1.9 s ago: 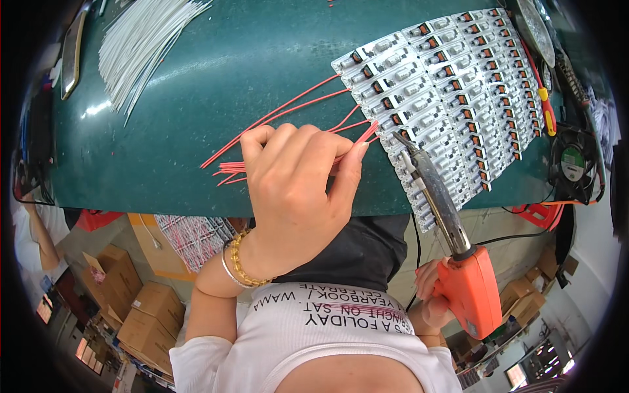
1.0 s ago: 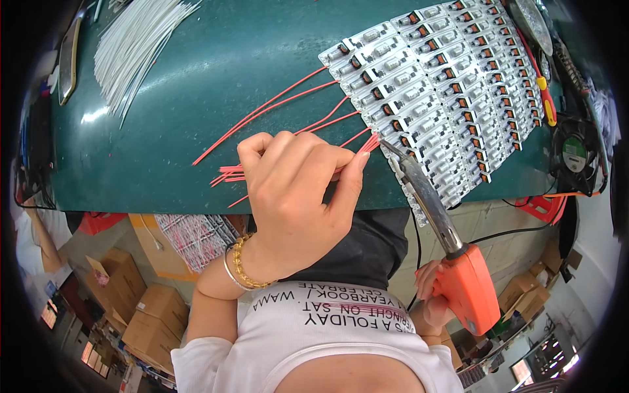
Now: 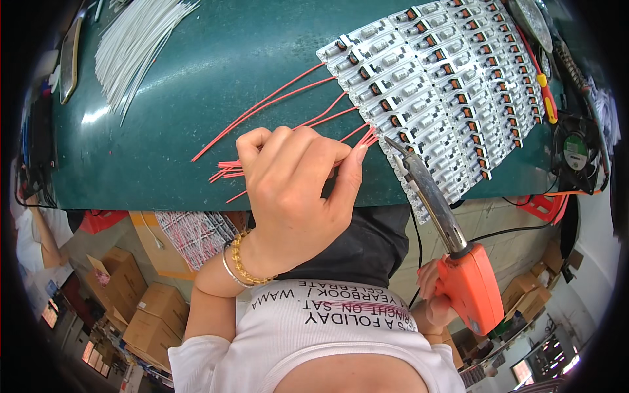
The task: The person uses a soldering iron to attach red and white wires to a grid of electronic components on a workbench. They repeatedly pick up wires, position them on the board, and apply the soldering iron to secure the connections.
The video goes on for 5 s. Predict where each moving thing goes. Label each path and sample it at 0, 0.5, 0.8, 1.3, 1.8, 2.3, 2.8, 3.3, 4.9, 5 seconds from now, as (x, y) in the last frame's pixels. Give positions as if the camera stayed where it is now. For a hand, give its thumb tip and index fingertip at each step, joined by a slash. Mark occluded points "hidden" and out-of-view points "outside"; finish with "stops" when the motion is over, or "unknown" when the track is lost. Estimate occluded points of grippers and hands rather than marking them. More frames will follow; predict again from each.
orange soldering gun: (461, 253) (461, 255) (455, 249) (468, 257) (457, 260) (462, 261) (461, 269) (462, 271) stops
bunch of red wires: (334, 166) (333, 164) (333, 163) (334, 162) (341, 175) (340, 176) (346, 191) (347, 190) (354, 198) (354, 198)
right hand: (422, 287)/(425, 271) (421, 287)/(425, 269) (423, 287)/(423, 273) (431, 302)/(432, 280) (431, 304)/(423, 287) (432, 315)/(426, 297) (440, 320)/(429, 288) (434, 317)/(424, 293) stops

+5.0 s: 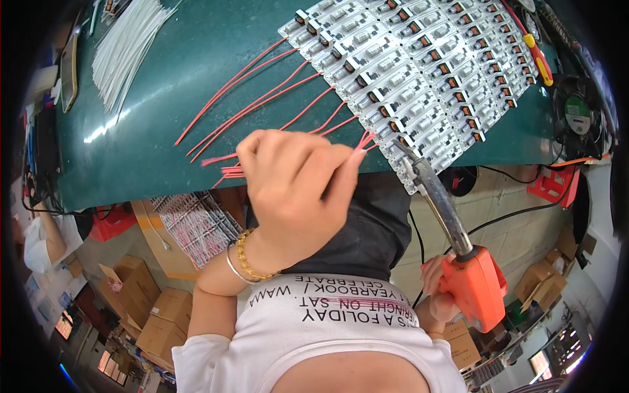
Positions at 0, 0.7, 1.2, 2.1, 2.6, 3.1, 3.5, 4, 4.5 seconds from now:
orange soldering gun: (466, 255) (457, 257) (461, 260) (465, 269) (467, 271) (477, 268) (482, 267) (461, 279) (465, 279)
bunch of red wires: (333, 170) (342, 183) (342, 183) (350, 194) (349, 194) (351, 180) (354, 177) (362, 197) (361, 198)
left hand: (340, 149)/(338, 152) (355, 168)/(354, 177) (362, 167)/(354, 177) (367, 179)/(368, 182) (367, 178)/(368, 182) (372, 172)/(379, 165) (377, 168)/(383, 161) (378, 191)/(382, 188) (376, 190)/(379, 187)
right hand: (435, 306)/(431, 280) (434, 296)/(429, 282) (421, 296)/(428, 278) (435, 317)/(440, 278) (433, 313)/(440, 276) (449, 321)/(460, 254) (450, 324)/(465, 258) (431, 327)/(431, 295) (430, 319)/(431, 296)

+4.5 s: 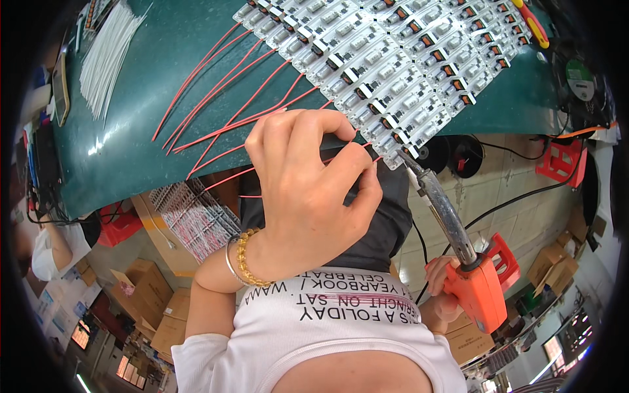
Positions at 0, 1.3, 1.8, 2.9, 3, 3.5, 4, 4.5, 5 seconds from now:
orange soldering gun: (470, 264) (507, 217) (488, 262) (477, 267) (482, 266) (505, 226) (586, 159) (518, 196) (432, 122)
bunch of red wires: (346, 181) (313, 176) hidden hidden hidden hidden hidden hidden hidden
second bunch of red wires: hidden outside (310, 178) (322, 208) (321, 207) outside hidden hidden hidden
bunch of white wires: hidden hidden hidden hidden hidden hidden (128, 44) (113, 62) (206, 60)
left hand: (358, 170)/(359, 165) outside (304, 188)/(295, 187) (319, 208)/(316, 207) (318, 208)/(314, 206) outside (141, 47)/(129, 40) (122, 52)/(120, 55) (212, 61)/(203, 68)
right hand: (433, 310)/(434, 284) (478, 276)/(481, 216) (457, 317)/(464, 248) (451, 320)/(453, 257) (453, 320)/(457, 254) (476, 286)/(468, 235) (550, 219)/(560, 193) (481, 294)/(485, 196) (393, 249)/(416, 146)

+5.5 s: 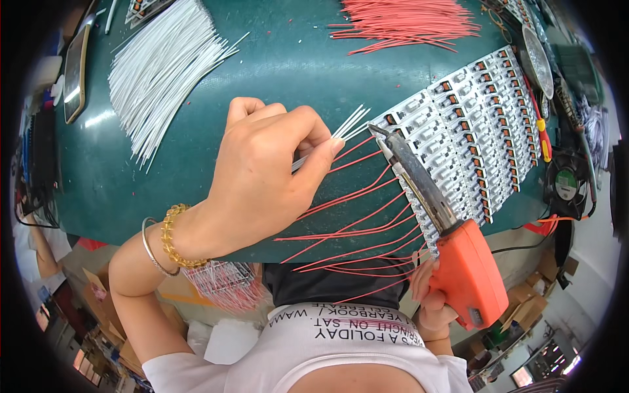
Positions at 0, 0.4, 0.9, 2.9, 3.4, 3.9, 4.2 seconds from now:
orange soldering gun: (451, 230) (458, 236) (444, 225) (464, 240) (460, 250) (466, 251) (471, 256)
bunch of white wires: (313, 154) (307, 153) hidden (309, 165) (315, 187) (318, 187) (320, 161)
right hand: (421, 299)/(425, 261) (430, 316)/(440, 249) (406, 296)/(412, 290) (443, 311)/(435, 245) (435, 308)/(435, 277) (436, 315)/(439, 261) (446, 319)/(446, 256)

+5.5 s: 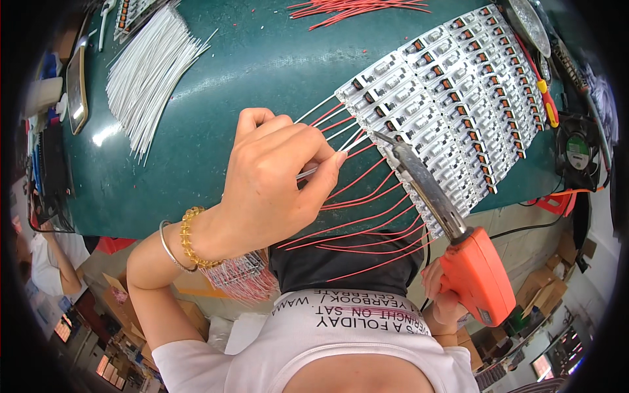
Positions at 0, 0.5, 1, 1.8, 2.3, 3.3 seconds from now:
orange soldering gun: (461, 238) (460, 240) (478, 242) (469, 248) (475, 255) (484, 258)
bunch of white wires: (313, 170) (312, 171) (304, 171) (319, 177) (328, 194) (323, 180)
left hand: (331, 157)/(319, 168) (331, 156)/(320, 167) (332, 155)/(324, 161) (338, 167)/(331, 170) (345, 182)/(341, 184) (285, 121)/(274, 114)
right hand: (432, 282)/(427, 287) (430, 288)/(428, 295) (460, 319)/(447, 247) (436, 292)/(427, 284) (458, 317)/(454, 255) (458, 318)/(461, 251)

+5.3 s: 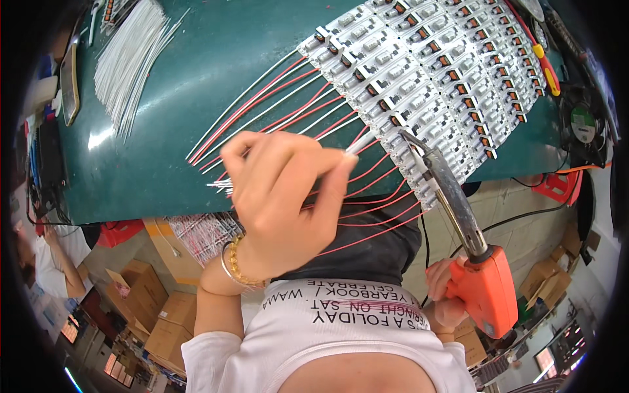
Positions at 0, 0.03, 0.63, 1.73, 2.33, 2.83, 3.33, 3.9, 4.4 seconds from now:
orange soldering gun: (479, 255) (479, 256) (467, 259) (467, 270) (480, 270) (460, 261) (468, 270) (463, 273) (465, 274)
second bunch of white wires: (319, 170) (325, 182) (334, 180) (346, 191) (331, 187) (354, 199) (354, 200) (355, 204) hidden
left hand: (342, 158)/(336, 167) (344, 163)/(338, 171) (350, 168)/(345, 173) (364, 176)/(360, 185) (356, 176)/(356, 179) (378, 183)/(376, 186) (381, 182)/(374, 190) (380, 192)/(381, 196) unknown
right hand: (432, 294)/(435, 292) (432, 294)/(435, 292) (435, 303)/(433, 295) (425, 309)/(432, 305) (433, 307)/(454, 263) (431, 306)/(431, 288) (429, 302)/(432, 291) (428, 310)/(431, 291) (427, 305)/(432, 293)

